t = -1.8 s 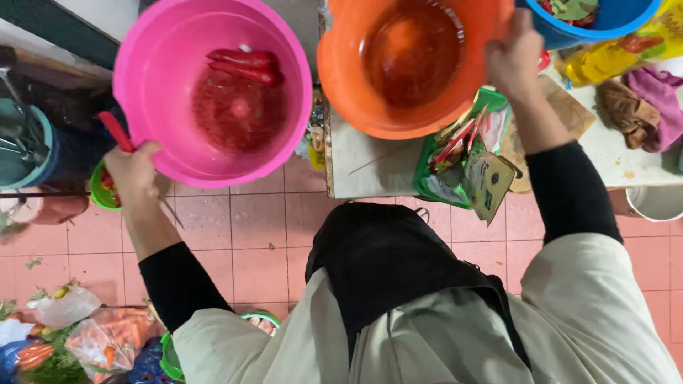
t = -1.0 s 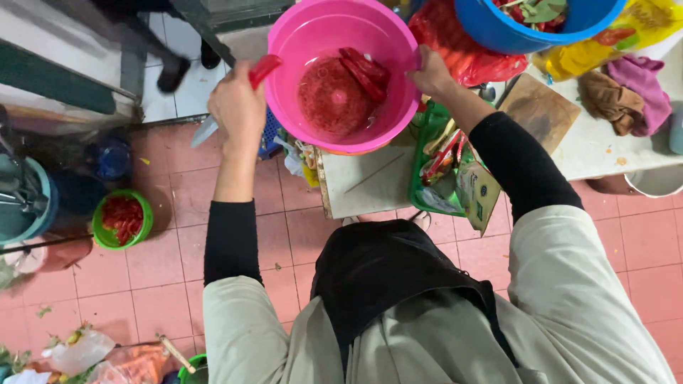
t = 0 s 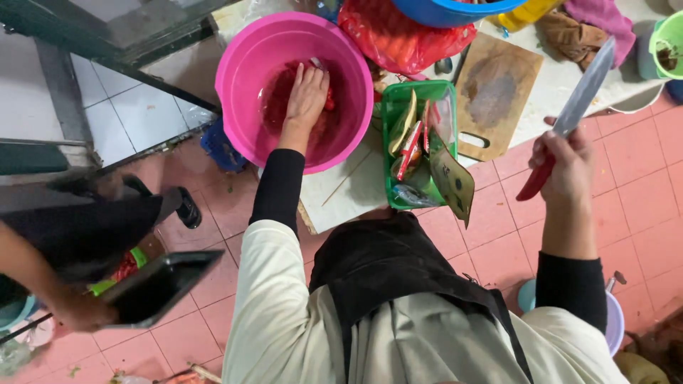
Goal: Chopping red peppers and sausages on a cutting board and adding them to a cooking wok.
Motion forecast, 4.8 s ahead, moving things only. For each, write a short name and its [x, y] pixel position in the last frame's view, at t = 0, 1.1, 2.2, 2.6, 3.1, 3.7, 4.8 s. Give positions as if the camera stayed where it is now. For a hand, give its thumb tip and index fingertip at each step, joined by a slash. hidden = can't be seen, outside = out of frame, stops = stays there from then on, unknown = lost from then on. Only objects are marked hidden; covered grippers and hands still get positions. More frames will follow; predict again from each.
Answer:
red-handled knife: [569, 115] [504, 62] [571, 85] [601, 76] [571, 74] [533, 111] [508, 96]
bunch of red peppers: [323, 96] [393, 210] [556, 117] [575, 112] [566, 112] [536, 97] [518, 95]
green basket of seasoning packets: [420, 144] [410, 136] [403, 146] stops
wooden cutting board: [493, 96] [486, 87] [501, 107] stops
left hand: [322, 88]/[325, 71] [391, 197]/[375, 197] [532, 123]/[507, 111] [537, 117]/[530, 92] [527, 101]/[530, 95] [515, 111]/[518, 96] [493, 109]/[500, 90]
right hand: [549, 134]/[549, 120] [499, 86]/[511, 48] [553, 116]/[548, 102] [580, 99]/[569, 86] [549, 104]/[553, 87] [541, 129]/[543, 105] [498, 116]/[504, 110]

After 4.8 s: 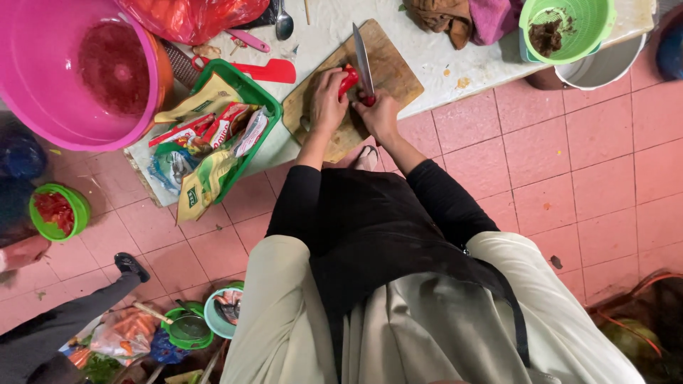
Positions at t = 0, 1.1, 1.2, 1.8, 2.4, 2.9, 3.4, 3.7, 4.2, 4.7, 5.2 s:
red-handled knife: [366, 78] [386, 104] [379, 102] [361, 82] [360, 81] [367, 91] [372, 98] [367, 94] [361, 86] [369, 101] [364, 93]
bunch of red peppers: [345, 83] [350, 81] [348, 81] [346, 79] [347, 78] [352, 80] [356, 81] stops
left hand: [344, 93]/[345, 72] [362, 95]/[355, 76] [359, 86]/[354, 77] [358, 81]/[351, 80] [354, 81]/[350, 79] [351, 81]/[348, 76] stops
right hand: [355, 102]/[363, 95] [402, 132]/[393, 103] [396, 130]/[384, 100] [383, 114]/[370, 83] [381, 110]/[367, 80] [387, 123]/[374, 92] [390, 132]/[380, 103] [386, 126]/[373, 94] [377, 116]/[364, 85] [387, 130]/[377, 101] [382, 127]/[373, 96]

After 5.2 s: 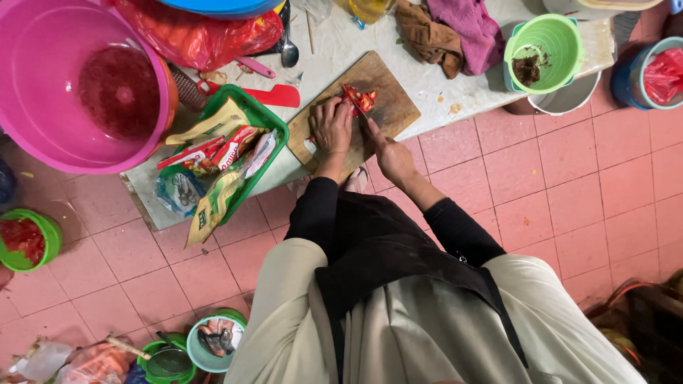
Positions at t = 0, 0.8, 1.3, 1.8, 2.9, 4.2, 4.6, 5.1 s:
red-handled knife: [363, 114] [367, 123] [365, 126] [357, 116] [353, 114] [347, 114] [367, 125] [350, 115]
left hand: [350, 108]/[347, 104] [349, 108]/[346, 108] [348, 109]/[345, 110] [346, 112]/[345, 108] [343, 112]/[341, 112] [339, 115]/[339, 113] [341, 126]/[343, 114] [337, 127]/[342, 111]
right hand: [380, 146]/[371, 117] [386, 158]/[376, 129] [383, 159]/[373, 131] [372, 145]/[363, 114] [368, 141]/[358, 110] [362, 141]/[352, 112] [380, 155]/[371, 128] [369, 145]/[354, 113]

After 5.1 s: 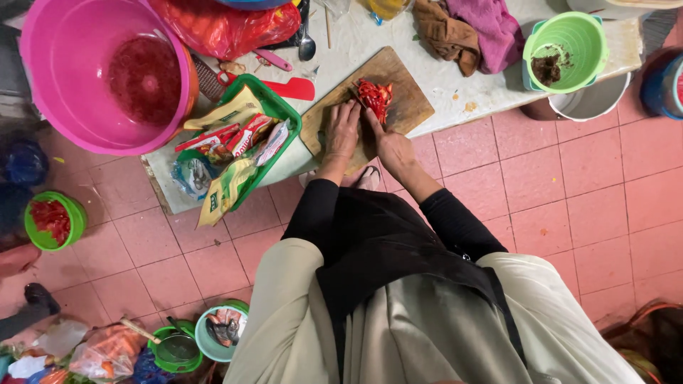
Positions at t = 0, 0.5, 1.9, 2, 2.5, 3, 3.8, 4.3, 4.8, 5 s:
red-handled knife: [366, 108] [371, 115] [363, 115] [357, 107] [365, 118] [370, 126] [356, 113] [359, 122] [369, 134] [355, 119]
left hand: [352, 120]/[358, 104] [352, 114]/[357, 103] [352, 109]/[350, 108] [350, 111]/[349, 108] [353, 109]/[349, 107] [349, 112]/[347, 112] [349, 113]/[345, 110] stops
right hand: [383, 138]/[370, 106] [391, 146]/[377, 116] [382, 144]/[368, 115] [373, 135]/[361, 106] [383, 148]/[371, 119] [389, 157]/[376, 129] [372, 140]/[359, 109] [379, 151]/[365, 121] [387, 162]/[375, 134] [372, 148]/[360, 117]

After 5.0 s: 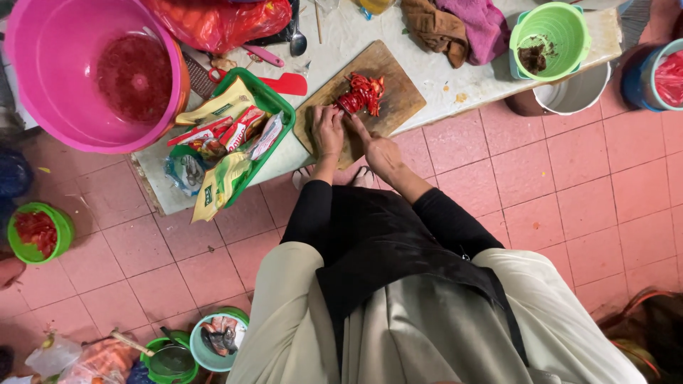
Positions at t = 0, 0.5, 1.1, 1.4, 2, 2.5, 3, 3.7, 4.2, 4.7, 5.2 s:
red-handled knife: [350, 115] [357, 118] [353, 102] [368, 122] [363, 123] [353, 114] [347, 110] [347, 114] [344, 110] [345, 116] [339, 115]
left hand: [338, 112]/[336, 111] [342, 118]/[339, 112] [347, 113]/[348, 106] [346, 112]/[347, 106] [342, 113]/[345, 109] [341, 125]/[345, 109] [338, 120]/[342, 109] [336, 124]/[339, 111] stops
right hand: [368, 143]/[355, 113] [376, 147]/[364, 118] [368, 133]/[359, 104] [386, 150]/[375, 122] [386, 152]/[371, 125] [374, 141]/[360, 112] [368, 138]/[352, 109] [368, 142]/[353, 116] [370, 141]/[352, 113] [369, 143]/[350, 116] [366, 143]/[347, 116]

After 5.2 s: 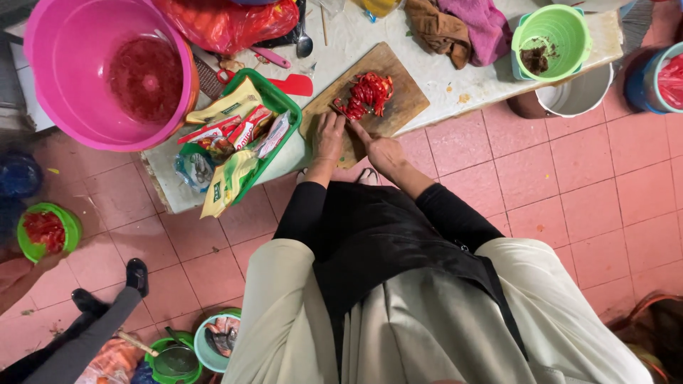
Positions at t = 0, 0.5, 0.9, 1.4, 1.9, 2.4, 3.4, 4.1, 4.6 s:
red-handled knife: [348, 118] [349, 121] [358, 129] [358, 131] [374, 143] [385, 140] [671, 267] outside outside
bunch of red peppers: [366, 95] [364, 96] [362, 96] [360, 97] [360, 96] [364, 94] [664, 203] outside outside
wooden cutting board: [364, 106] [364, 106] [364, 106] [364, 106] [359, 103] [364, 106] [658, 215] outside outside
left hand: [340, 126]/[343, 119] [337, 126]/[340, 122] [339, 125]/[341, 120] [334, 125]/[336, 121] [325, 129]/[327, 119] [311, 140]/[301, 133] [609, 191]/[607, 194] outside outside
right hand: [374, 146]/[356, 120] [372, 147]/[353, 120] [383, 154]/[366, 129] [380, 156]/[364, 132] [384, 156]/[385, 136] [360, 143]/[371, 149] [660, 264]/[648, 260] outside outside

